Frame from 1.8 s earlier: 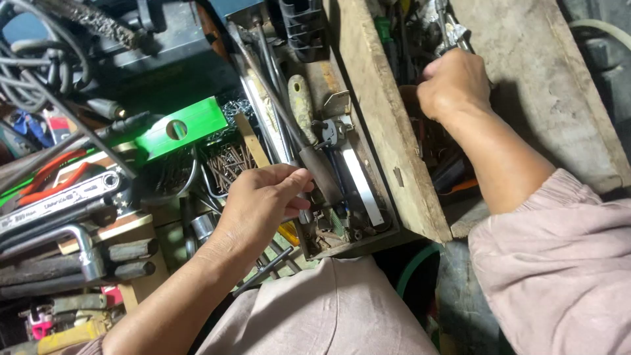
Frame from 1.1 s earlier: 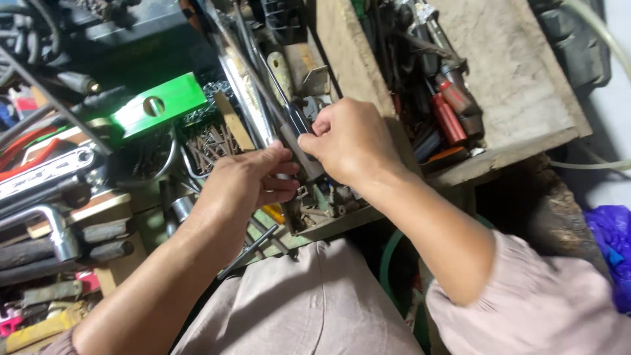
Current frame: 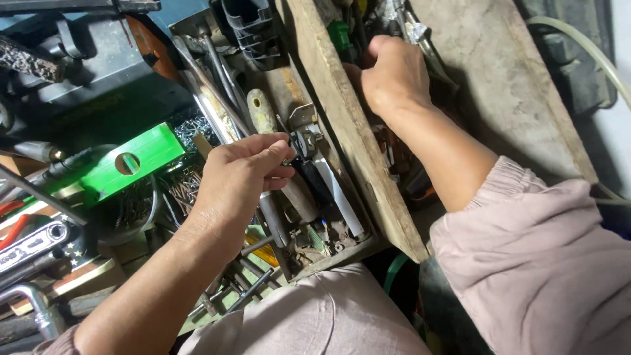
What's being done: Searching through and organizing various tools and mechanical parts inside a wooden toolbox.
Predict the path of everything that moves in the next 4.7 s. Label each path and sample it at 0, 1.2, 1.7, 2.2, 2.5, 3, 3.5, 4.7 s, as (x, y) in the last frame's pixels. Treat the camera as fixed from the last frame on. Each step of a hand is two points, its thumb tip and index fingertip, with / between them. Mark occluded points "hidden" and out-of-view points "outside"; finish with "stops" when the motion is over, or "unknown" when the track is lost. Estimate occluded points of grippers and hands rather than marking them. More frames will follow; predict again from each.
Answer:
green and black screwdriver: (342, 43) (304, 163) stops
knotted whitish plastic bag: hidden hidden hidden hidden outside outside (261, 107) (269, 203)
left hand: (281, 144)/(287, 139) (283, 243)/(277, 197) (272, 231)/(293, 159) (266, 174)/(261, 116) (255, 170)/(256, 135) (283, 179)/(284, 157) (163, 232)/(243, 194) (236, 266)/(234, 238)
right hand: (369, 66)/(370, 56) (311, 190)/(330, 185) (323, 118)/(321, 126) outside outside (444, 3)/outside (316, 143)/(277, 104) (279, 221)/(291, 214)

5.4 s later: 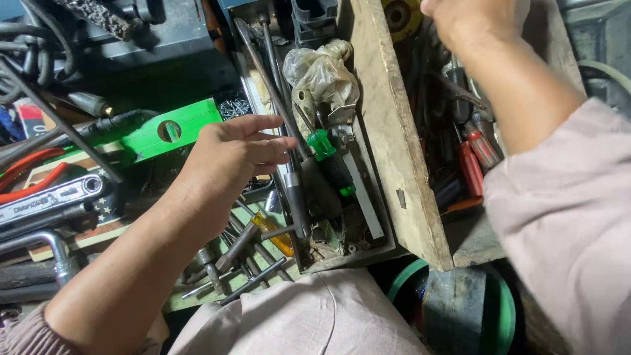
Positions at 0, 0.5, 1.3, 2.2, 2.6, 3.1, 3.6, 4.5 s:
black curved metal tool: hidden (440, 23) (448, 30) (325, 158) (228, 196) hidden hidden hidden
left hand: (283, 146)/(281, 120) (290, 119)/(294, 110) (321, 136)/(322, 121) (295, 167)/(319, 174) (233, 219)/(244, 218) (267, 185)/(257, 165) (287, 146)/(283, 130) (234, 234)/(229, 211)

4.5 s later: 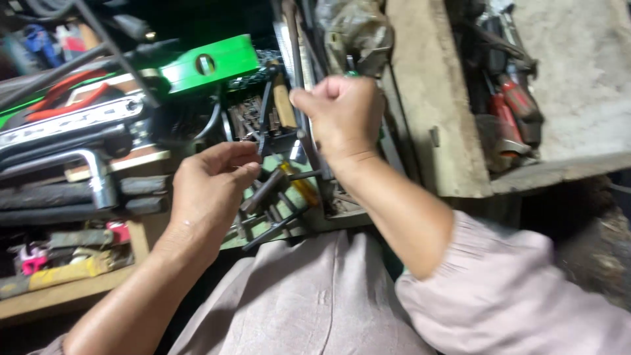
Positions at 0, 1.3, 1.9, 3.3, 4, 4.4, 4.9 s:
long dark pincers with rusty tip: (266, 108) (277, 84) stops
rusty tin snips: (505, 46) (481, 63) (481, 4) (285, 98) stops
red utility knife: hidden hidden (470, 52) (470, 52) (470, 52) (516, 0) (344, 6)
left hand: (256, 165)/(254, 146) (314, 125)/(318, 116) (338, 114)/(339, 109) (299, 142)/(273, 113) (377, 101)/(373, 78) (373, 53)/(372, 59) outside/(330, 2)
right hand: (298, 91)/(310, 108) (482, 84)/(523, 98) outside/(594, 42) (320, 155)/(339, 162) (485, 101)/(488, 96) (513, 28)/(520, 37) (420, 9)/outside

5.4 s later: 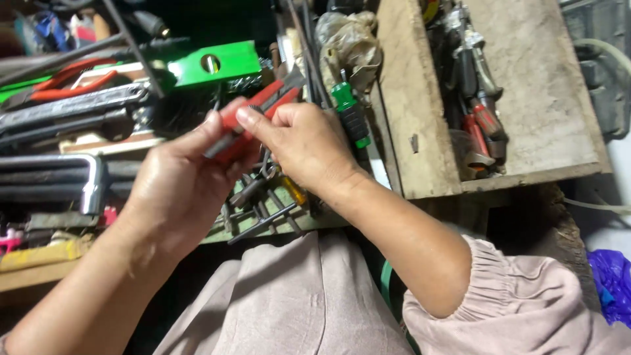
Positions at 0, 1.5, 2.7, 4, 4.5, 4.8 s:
red utility knife: (251, 116) outside (7, 204) stops
yellow utility knife: hidden outside outside (51, 224) (29, 228) (29, 228)
left hand: (205, 107)/(243, 106) outside outside outside (91, 143)/(109, 132) (270, 100)/(276, 96)
right hand: (243, 117)/(276, 152) (1, 264)/outside (159, 234)/(164, 230) (56, 252)/(68, 237) (93, 158)/(110, 149) (405, 69)/(412, 69)

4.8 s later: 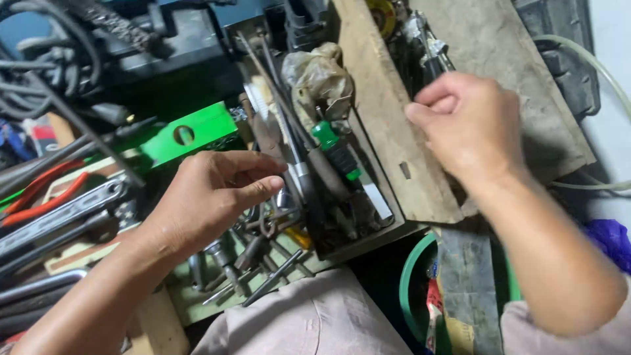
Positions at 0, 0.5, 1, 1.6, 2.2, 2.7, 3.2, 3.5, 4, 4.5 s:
file with flat black handle: (432, 61) (432, 61) (463, 20) (340, 120) (298, 148) (272, 184) (213, 204) (218, 191) (231, 163) (249, 124)
steel locking pliers: (450, 68) (450, 68) (450, 68) (450, 68) (450, 68) (450, 68) (450, 68) (450, 68) (450, 68) (436, 58)
left hand: (282, 181)/(282, 168) (310, 125)/(310, 120) (271, 156)/(277, 157) (255, 10)/(275, 23) (224, 41)/(235, 35) (254, 180)/(266, 186) (219, 228)/(208, 211) (252, 200)/(228, 169) (397, 110)/(395, 81) (353, 100)/(356, 78)
right hand: (407, 109)/(413, 106) (421, 101)/(445, 96) (472, 41)/(476, 66) (415, 198)/(392, 201) (341, 233)/(350, 228) (284, 230)/(308, 234) (266, 254)/(287, 247) (328, 168)/(340, 173) (410, 86)/(430, 112) (418, 76)/(429, 92)

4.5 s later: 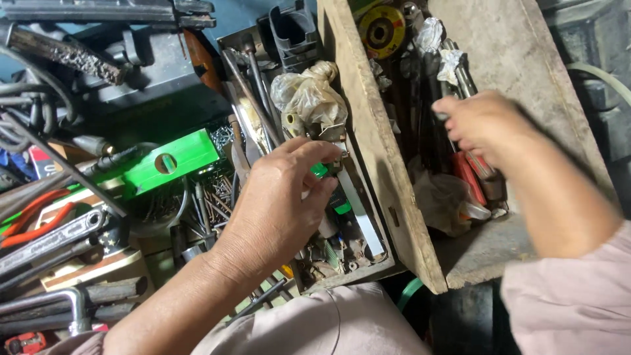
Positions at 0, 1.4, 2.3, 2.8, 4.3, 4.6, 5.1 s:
steel locking pliers: (463, 84) (463, 267) outside (172, 258) (164, 336) stops
worn red-handled screwdriver: (480, 164) hidden hidden hidden (242, 246) (231, 251) (237, 266)
chisel with dark brown handle: (499, 293) (499, 293) (499, 293) (499, 293) (499, 293) (499, 293) (487, 179)
left hand: (333, 187)/(340, 154) (308, 305)/(305, 260) (169, 289)/(222, 281) (172, 254)/(200, 238) (249, 238)/(259, 237) (228, 253)/(210, 239) (262, 262)/(247, 235)
right hand: (438, 108)/(451, 127) (545, 203)/(542, 242) outside (217, 260)/(249, 273) (279, 287)/(306, 289) (479, 201)/(490, 213) (474, 178)/(512, 183)

